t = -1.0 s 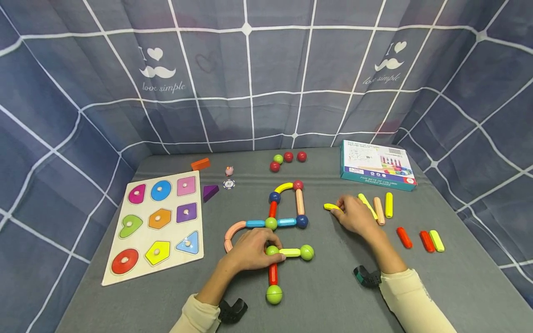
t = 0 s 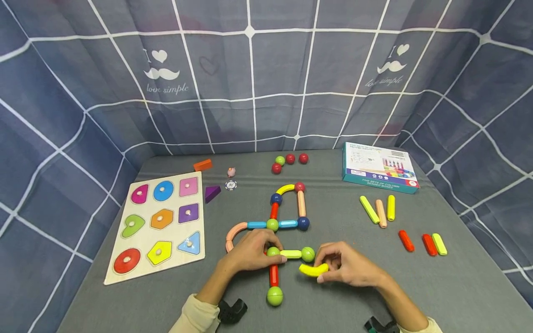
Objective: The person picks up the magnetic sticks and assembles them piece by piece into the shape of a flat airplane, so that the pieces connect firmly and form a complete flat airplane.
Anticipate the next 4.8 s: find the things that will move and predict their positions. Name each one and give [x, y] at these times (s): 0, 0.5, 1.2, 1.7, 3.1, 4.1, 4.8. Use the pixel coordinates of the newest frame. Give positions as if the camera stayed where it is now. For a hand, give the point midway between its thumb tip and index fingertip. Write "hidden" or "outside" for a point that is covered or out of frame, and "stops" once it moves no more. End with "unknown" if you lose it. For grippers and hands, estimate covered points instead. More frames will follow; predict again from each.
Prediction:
yellow curved magnetic stick: [314, 271] [301, 294] [296, 300] [288, 310] [284, 315] stops
red magnetic ball: [303, 158] [303, 158] [303, 158] [303, 158] [303, 158] [310, 167] [326, 260]
right hand: [317, 276] [304, 301] [296, 309] [291, 321] [352, 198] [308, 168] [325, 265]

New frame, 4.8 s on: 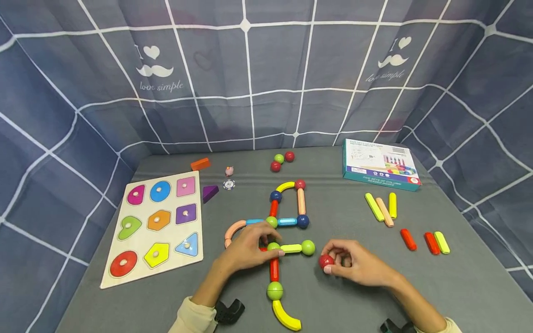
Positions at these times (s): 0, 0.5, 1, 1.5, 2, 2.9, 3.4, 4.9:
red magnetic ball: [326, 263] [320, 285] [318, 296] [314, 318] [313, 320] [310, 320] [308, 323] [307, 319]
long lime green magnetic stick: [375, 207] [375, 207] [375, 207] [375, 207] [375, 207] [375, 207] [375, 207] [336, 247]
left hand: [280, 251] [283, 312] [280, 323] [282, 317] [283, 315] [282, 316] [286, 301] [280, 249]
right hand: [325, 266] [317, 288] [316, 297] [312, 316] [310, 319] [310, 318] [309, 311] [336, 248]

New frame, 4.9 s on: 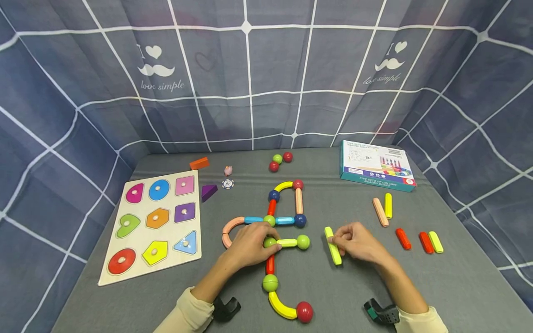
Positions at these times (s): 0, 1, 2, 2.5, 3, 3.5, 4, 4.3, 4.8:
long lime green magnetic stick: [333, 245] [309, 267] [306, 279] [307, 278] [307, 278] [305, 275] [307, 270] [306, 272] [304, 274]
left hand: [278, 247] [279, 246] [282, 253] [277, 306] [274, 314] [276, 309] [277, 306] [278, 306] [265, 236]
right hand: [332, 247] [308, 270] [306, 281] [305, 280] [306, 279] [305, 276] [306, 271] [305, 274] [306, 253]

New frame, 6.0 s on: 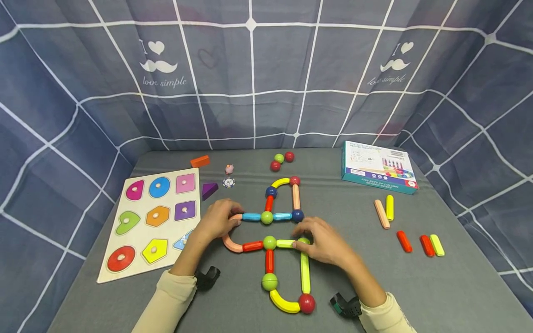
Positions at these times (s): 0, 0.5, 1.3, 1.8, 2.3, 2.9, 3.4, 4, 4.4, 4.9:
long peach magnetic stick: [382, 214] [382, 214] [380, 208] [342, 214] [318, 224] stops
long yellow magnetic stick: [390, 208] [390, 208] [390, 208] [390, 208] [390, 208] [390, 208] [391, 206] [344, 232] [327, 245] [324, 244]
left hand: [239, 218] [241, 222] [251, 223] [267, 221] [269, 221] [274, 223] [292, 253] [290, 256] stops
right hand: [292, 242] [289, 254] [385, 210] [347, 220] [320, 229] [352, 212] [392, 213] [349, 235] [332, 248] [335, 244]

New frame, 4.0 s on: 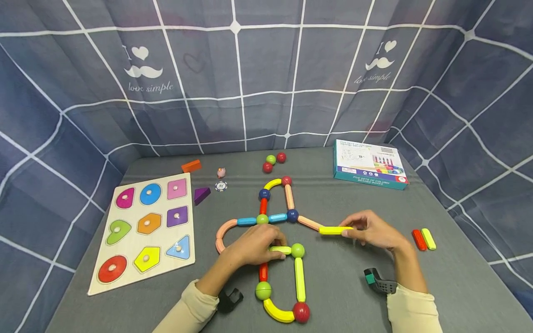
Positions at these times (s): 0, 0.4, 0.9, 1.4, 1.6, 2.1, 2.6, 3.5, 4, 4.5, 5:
long yellow magnetic stick: [336, 230] [320, 244] [317, 244] stops
red magnetic ball: [267, 167] [267, 167] [267, 167] [267, 167] [267, 167] [267, 167] [269, 166] [340, 234] [339, 240] stops
left hand: [284, 257] [283, 256] [280, 258] [283, 259] [282, 260] [283, 259] [282, 259] [294, 257] [293, 258] [292, 246] [304, 221]
right hand: [342, 233] [325, 247] [328, 243] [315, 204] [293, 182] [268, 167] [266, 169] [339, 239] [339, 245] stops

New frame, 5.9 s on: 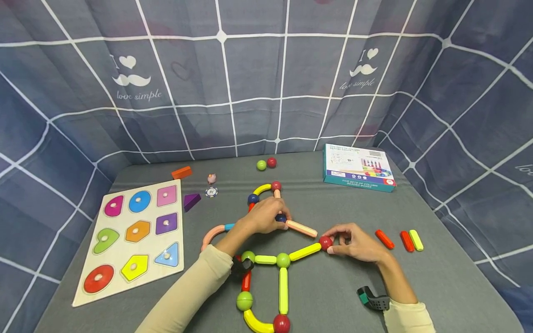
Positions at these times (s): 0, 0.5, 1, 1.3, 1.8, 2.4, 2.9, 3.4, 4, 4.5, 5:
red magnetic ball: [326, 242] [323, 239] [319, 237] stops
short red magnetic stick: [385, 239] [385, 239] [385, 239] [385, 239] [381, 236] [336, 225] [328, 225] stops
left hand: [287, 226] [288, 227] [274, 247] [268, 266] [265, 268] [265, 267] [266, 267] [281, 263] stops
right hand: [326, 247] [323, 245] [320, 242] [326, 235] [378, 240] [338, 225] [331, 224] [332, 225] [300, 168] [274, 161] [276, 163]

